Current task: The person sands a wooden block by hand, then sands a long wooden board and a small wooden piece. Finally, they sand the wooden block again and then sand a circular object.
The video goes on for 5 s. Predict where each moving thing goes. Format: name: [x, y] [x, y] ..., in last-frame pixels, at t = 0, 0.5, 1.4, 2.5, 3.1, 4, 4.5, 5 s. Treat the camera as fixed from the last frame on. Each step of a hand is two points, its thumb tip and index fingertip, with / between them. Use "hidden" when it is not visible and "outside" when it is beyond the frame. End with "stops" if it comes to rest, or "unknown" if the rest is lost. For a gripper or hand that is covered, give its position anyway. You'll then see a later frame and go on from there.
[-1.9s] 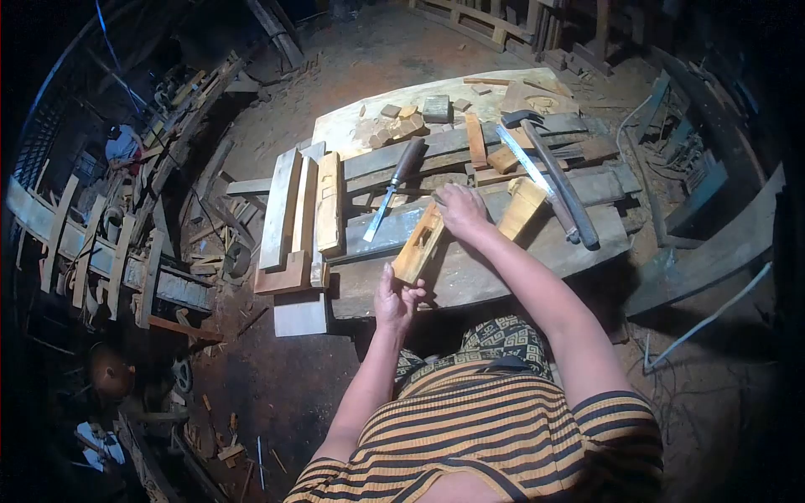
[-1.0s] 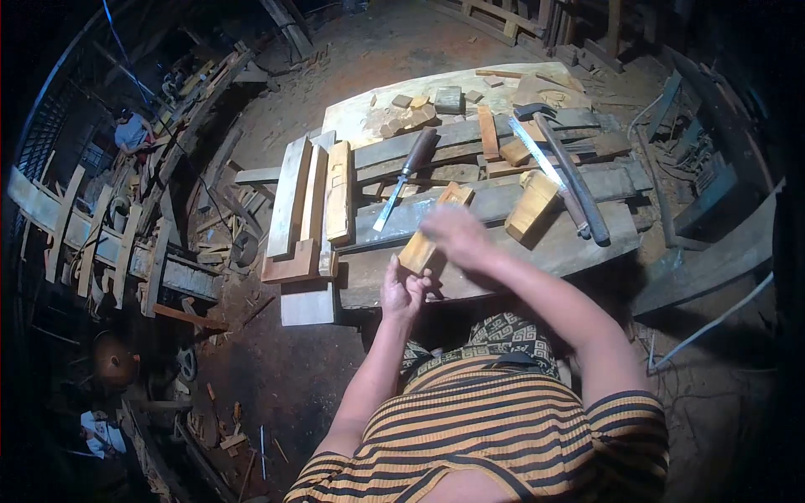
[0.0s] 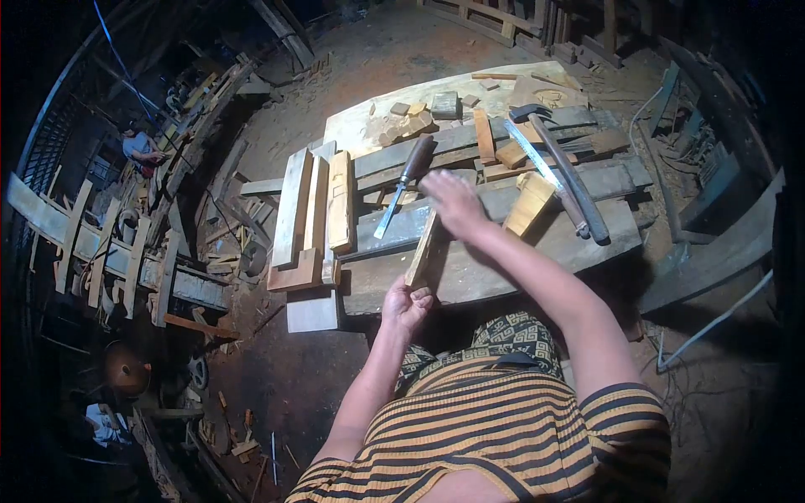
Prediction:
long slotted wooden piece: [425, 246] [430, 256] [424, 239] [402, 233] [336, 189] stops
round grey sanding disc: [436, 186] [420, 205] [418, 284] [428, 251] [451, 258] [448, 265] [456, 258] [453, 253]
left hand: [408, 271]/[414, 270] [410, 261]/[436, 266] [397, 271]/[413, 267] [375, 257]/[385, 253] [330, 197]/[318, 200] [459, 179]/[435, 159] [497, 156]/[479, 145] [477, 139]/[474, 139]
right hand: [432, 197]/[427, 184] [414, 226]/[404, 207] [423, 303]/[407, 286] [441, 275]/[425, 252] [451, 281]/[440, 261] [460, 287]/[451, 275] [456, 281]/[442, 261] [456, 273]/[448, 262]

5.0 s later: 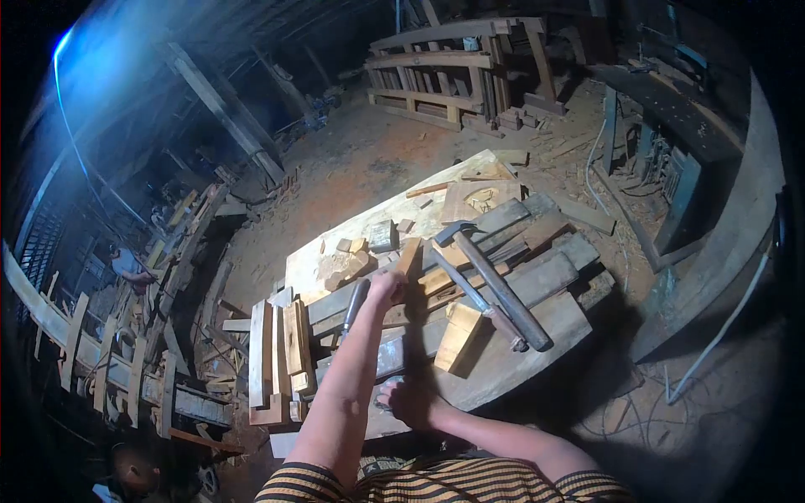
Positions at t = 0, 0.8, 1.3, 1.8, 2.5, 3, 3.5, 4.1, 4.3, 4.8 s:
small orange-brown wooden strip: [406, 262] [355, 380] [349, 400] [356, 384] [347, 405] [341, 409] [336, 407] [345, 407] [357, 385] [360, 383]
round grey sanding disc: [391, 392] [370, 380] [354, 373] [352, 402] [362, 383] [363, 370] [365, 363] [364, 362] [347, 422] [346, 415]
left hand: [404, 276]/[402, 277] [328, 389]/[348, 389] [321, 401]/[358, 396] [314, 407]/[356, 401] [318, 409]/[359, 405] [317, 410]/[355, 406] [339, 417]/[349, 406] [361, 419]/[357, 400] [365, 415]/[366, 409] [370, 414]/[366, 404]
right hand: [396, 409]/[387, 401] [377, 397]/[365, 381] [354, 396]/[347, 381] [350, 414]/[350, 408] [361, 401]/[360, 391] [365, 384]/[361, 372] [365, 378]/[359, 364] [363, 376]/[361, 362] [354, 441]/[345, 428] [352, 432]/[344, 423]

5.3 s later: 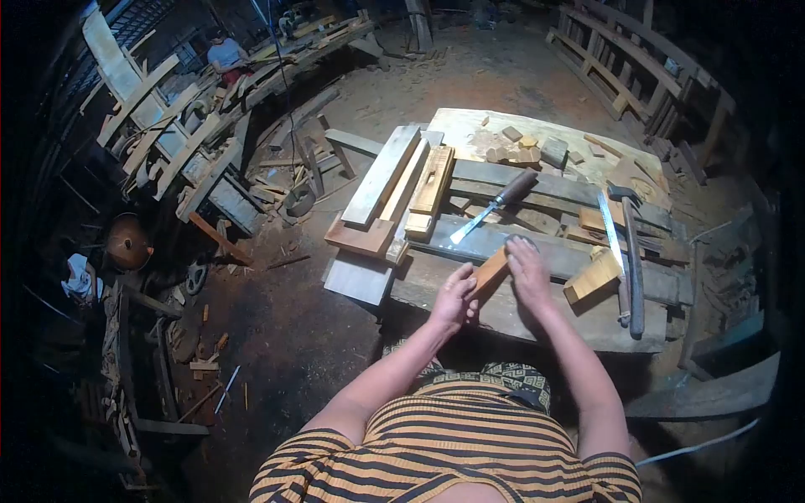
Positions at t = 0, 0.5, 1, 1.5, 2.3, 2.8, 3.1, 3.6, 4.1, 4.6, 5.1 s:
small orange-brown wooden strip: [489, 270] [481, 270] [482, 278] [474, 277] [456, 188] [434, 163] [431, 171] stops
thick yellow wooden block: [594, 275] [594, 275] [594, 275] [594, 275] [594, 275] [594, 275] [594, 275] [599, 272] [553, 232] [508, 259] [507, 259]
round grey sanding disc: [518, 248] [515, 235] [502, 230] [498, 250] [521, 276] [524, 277] [530, 277] [519, 279] [508, 290] [502, 282] [509, 269]
left hand: [472, 279]/[473, 267] [462, 273]/[457, 293] [466, 272]/[486, 281] [459, 275]/[476, 286] [445, 214]/[439, 201] [441, 184]/[427, 179] [528, 216]/[515, 190] [589, 298]/[581, 275] [545, 239]/[547, 241] [479, 267]/[498, 263] [476, 266]/[497, 268]
right hand: [511, 258]/[510, 242] [504, 255]/[503, 236] [495, 246]/[491, 228] [491, 264]/[489, 251] [510, 297]/[511, 277] [511, 298]/[515, 276] [512, 299]/[514, 277] [507, 301]/[505, 277] [508, 302]/[508, 288] [504, 305]/[497, 282] [493, 284]/[491, 269]

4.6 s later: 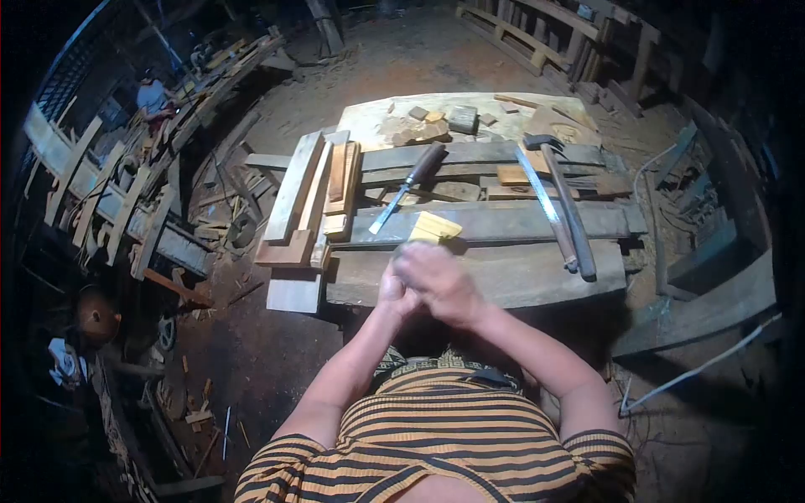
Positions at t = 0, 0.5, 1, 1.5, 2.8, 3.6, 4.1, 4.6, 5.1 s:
thick yellow wooden block: [429, 236] [429, 236] [431, 234] [429, 236] [471, 249] [452, 275] [443, 285] [447, 279] [464, 265]
round grey sanding disc: [410, 260] [426, 246] [417, 248] [460, 199] [472, 219] [470, 244] [455, 258] [462, 258] [433, 293]
left hand: [398, 251]/[416, 243] [397, 251]/[418, 248] [396, 251]/[416, 246] [417, 249]/[421, 242] [446, 272]/[459, 232] [450, 299]/[439, 269] [449, 301]/[435, 270] [452, 301]/[438, 270] [451, 308]/[441, 278]
right hand: [420, 283]/[404, 262] [413, 265]/[408, 250] [411, 267]/[404, 250] [455, 207]/[449, 195] [482, 219]/[474, 208] [469, 262]/[463, 244] [451, 281]/[447, 258] [464, 282]/[456, 263] [433, 316]/[422, 296]

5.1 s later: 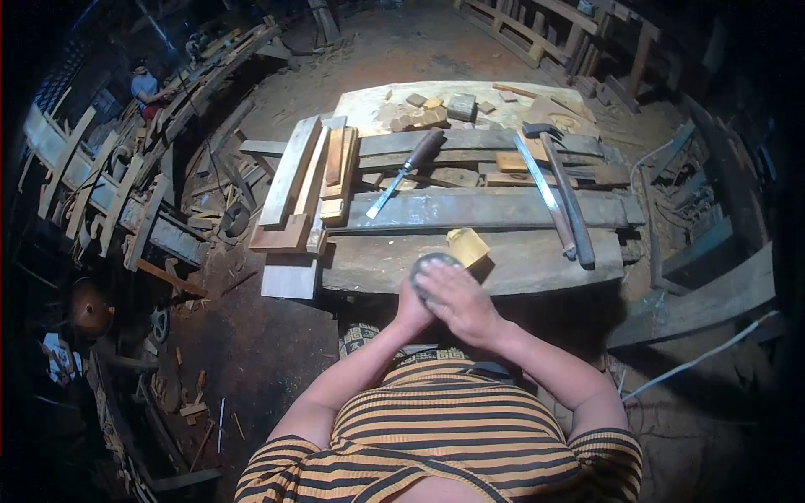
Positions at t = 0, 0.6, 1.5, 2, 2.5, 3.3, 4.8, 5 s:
thick yellow wooden block: [463, 250] [432, 220] [443, 229] [435, 221] [430, 224] [436, 225] [452, 219] [432, 221]
round grey sanding disc: [434, 277] [468, 197] [470, 198] [418, 249] [415, 261] [463, 202] [435, 236] [499, 196]
left hand: [451, 293]/[440, 263] [413, 226]/[428, 232] [415, 230]/[440, 229] [399, 238]/[418, 235] [398, 243]/[415, 238] [409, 229]/[425, 231] [432, 262]/[419, 235] [425, 242]/[412, 224]
right hand: [434, 300]/[423, 280] [468, 217]/[465, 193] [467, 207]/[462, 192] [416, 274]/[407, 253] [414, 285]/[402, 267] [465, 203]/[459, 193] [435, 261]/[424, 241] [500, 209]/[498, 193]

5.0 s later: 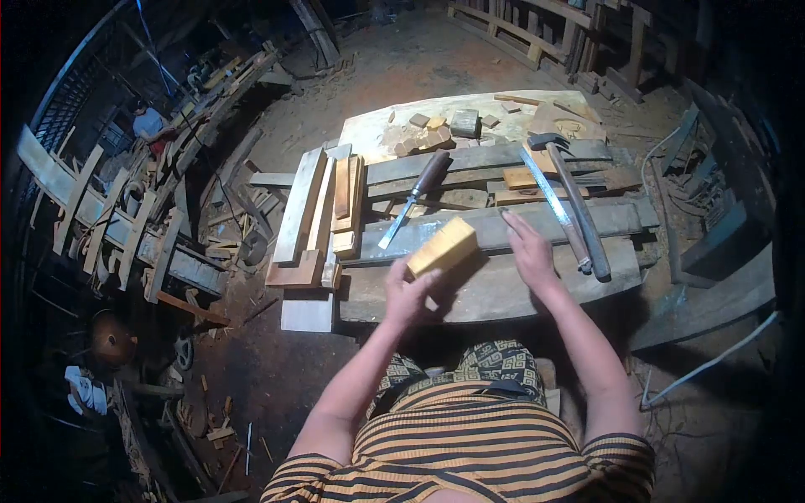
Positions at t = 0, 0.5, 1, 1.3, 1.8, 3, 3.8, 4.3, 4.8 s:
thick yellow wooden block: [443, 249] [385, 159] [378, 162] [381, 158] [376, 165] stops
round grey sanding disc: [508, 219] [507, 251] [507, 249] [509, 249] [505, 251] stops
left hand: [436, 273]/[423, 254] [388, 173]/[364, 163] [387, 175]/[359, 174] [390, 172]/[362, 154] [678, 342]/[685, 338] [639, 430]/[657, 431] [651, 422]/[661, 405] [653, 409]/[658, 393] [652, 386]/[653, 372]
right hand: [509, 232]/[506, 216] [497, 273]/[494, 251] [499, 271]/[496, 250] [498, 271]/[498, 248] [493, 275]/[489, 249] [490, 277]/[484, 256] stops

